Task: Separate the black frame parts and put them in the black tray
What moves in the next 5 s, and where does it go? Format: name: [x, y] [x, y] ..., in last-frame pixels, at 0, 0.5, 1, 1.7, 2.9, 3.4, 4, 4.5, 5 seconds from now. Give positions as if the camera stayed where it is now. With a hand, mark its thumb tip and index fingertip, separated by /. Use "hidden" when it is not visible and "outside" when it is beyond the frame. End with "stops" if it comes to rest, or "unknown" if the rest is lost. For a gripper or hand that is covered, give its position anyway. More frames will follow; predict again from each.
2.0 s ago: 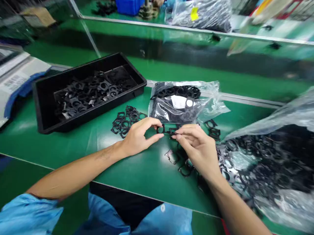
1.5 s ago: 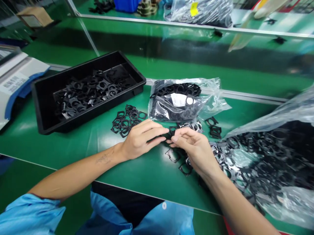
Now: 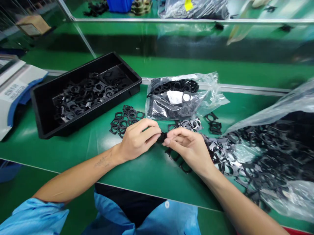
left hand: [158, 132]/[160, 134] [159, 132]/[161, 134] [159, 135]/[160, 138] [160, 130]/[157, 134] [163, 134]/[161, 133] [160, 134]/[165, 134] [161, 131]/[162, 130] [163, 135]/[161, 134] [165, 137]/[161, 131]
right hand: [163, 140]/[167, 138] [163, 140]/[167, 138] [160, 139]/[169, 142] [168, 135]/[173, 139] [167, 136]/[172, 135] [172, 130]/[175, 137] [169, 137]/[169, 129] [169, 137]/[169, 137] [166, 137]/[171, 135]

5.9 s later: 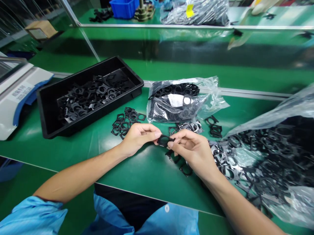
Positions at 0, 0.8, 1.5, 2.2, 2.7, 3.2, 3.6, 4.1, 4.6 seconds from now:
small black plastic frame part: [165, 140] [168, 136] [168, 140] [171, 131] [166, 134] [165, 135] [166, 136] stops
left hand: [164, 133]/[160, 137] [166, 138]/[162, 134] [168, 144]/[165, 140] [168, 134]/[164, 130] [168, 136]/[169, 129] [166, 139]/[164, 131] [166, 136]/[160, 133] [166, 138]/[162, 133] [167, 139]/[165, 135]
right hand: [164, 142]/[171, 141] [170, 138]/[172, 137] [168, 137]/[174, 137] [170, 133]/[175, 131] [164, 136]/[168, 133] [167, 136]/[167, 143] [166, 138]/[168, 141] [166, 139]/[169, 146] [169, 137]/[172, 147]

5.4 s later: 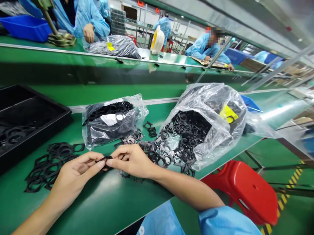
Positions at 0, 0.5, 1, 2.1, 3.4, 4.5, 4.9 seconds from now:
small black plastic frame part: [106, 161] [109, 163] [107, 160] [107, 155] [109, 156] [106, 150] [106, 155]
left hand: [103, 162]/[103, 159] [109, 164]/[106, 163] [105, 160]/[107, 160] [107, 155]/[105, 155] [105, 156]/[104, 154] [101, 151]/[103, 145] [103, 154]/[103, 151]
right hand: [101, 165]/[110, 165] [102, 163]/[110, 161] [103, 160]/[111, 158] [103, 155]/[109, 152] [108, 156]/[109, 155] [105, 148]/[110, 145] [104, 154]/[109, 152]

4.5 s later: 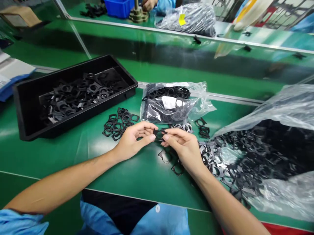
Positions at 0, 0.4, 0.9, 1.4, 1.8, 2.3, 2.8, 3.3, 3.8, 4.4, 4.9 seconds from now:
small black plastic frame part: [159, 135] [158, 140] [154, 144] [154, 142] [154, 142] [156, 141] [157, 142] [158, 136] [157, 136] [159, 134] [160, 134]
left hand: [156, 135]/[156, 129] [156, 138]/[154, 135] [151, 143]/[147, 137] [151, 142]/[148, 136] [149, 143]/[147, 136] [152, 143]/[148, 135] [153, 143]/[150, 137] [153, 134]/[154, 134] [153, 133]/[153, 133] [156, 135]/[156, 134] [157, 135]/[155, 136]
right hand: [161, 134]/[163, 132] [162, 139]/[161, 138] [159, 151]/[155, 144] [158, 145]/[155, 141] [160, 145]/[156, 141] [160, 144]/[159, 141] [161, 144]/[160, 142] [162, 143]/[163, 133] [160, 142]/[162, 132] [165, 136]/[161, 133] [166, 133]/[163, 136]

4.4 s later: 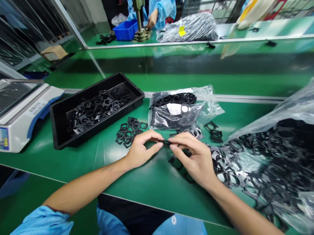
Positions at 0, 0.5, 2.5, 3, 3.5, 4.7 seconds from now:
small black plastic frame part: [165, 142] [166, 142] [162, 150] [166, 152] [169, 152] [168, 144]
left hand: [163, 143]/[162, 141] [164, 143]/[162, 144] [156, 151]/[159, 148] [161, 154]/[166, 150] [162, 152]/[168, 150] [162, 146]/[167, 138]
right hand: [171, 143]/[167, 140] [171, 140]/[169, 143] [165, 153]/[160, 145] [164, 156]/[165, 147] [166, 158]/[167, 147] [167, 148]/[170, 142]

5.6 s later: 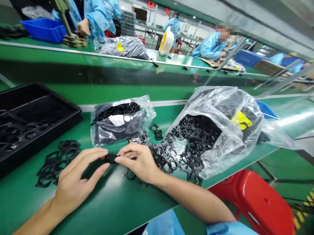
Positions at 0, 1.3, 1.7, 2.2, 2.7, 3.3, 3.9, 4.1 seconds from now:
left hand: [105, 161]/[108, 155] [101, 160]/[102, 159] [101, 158]/[101, 159] [103, 159]/[101, 158] [105, 157]/[103, 155] [103, 158]/[100, 157] stops

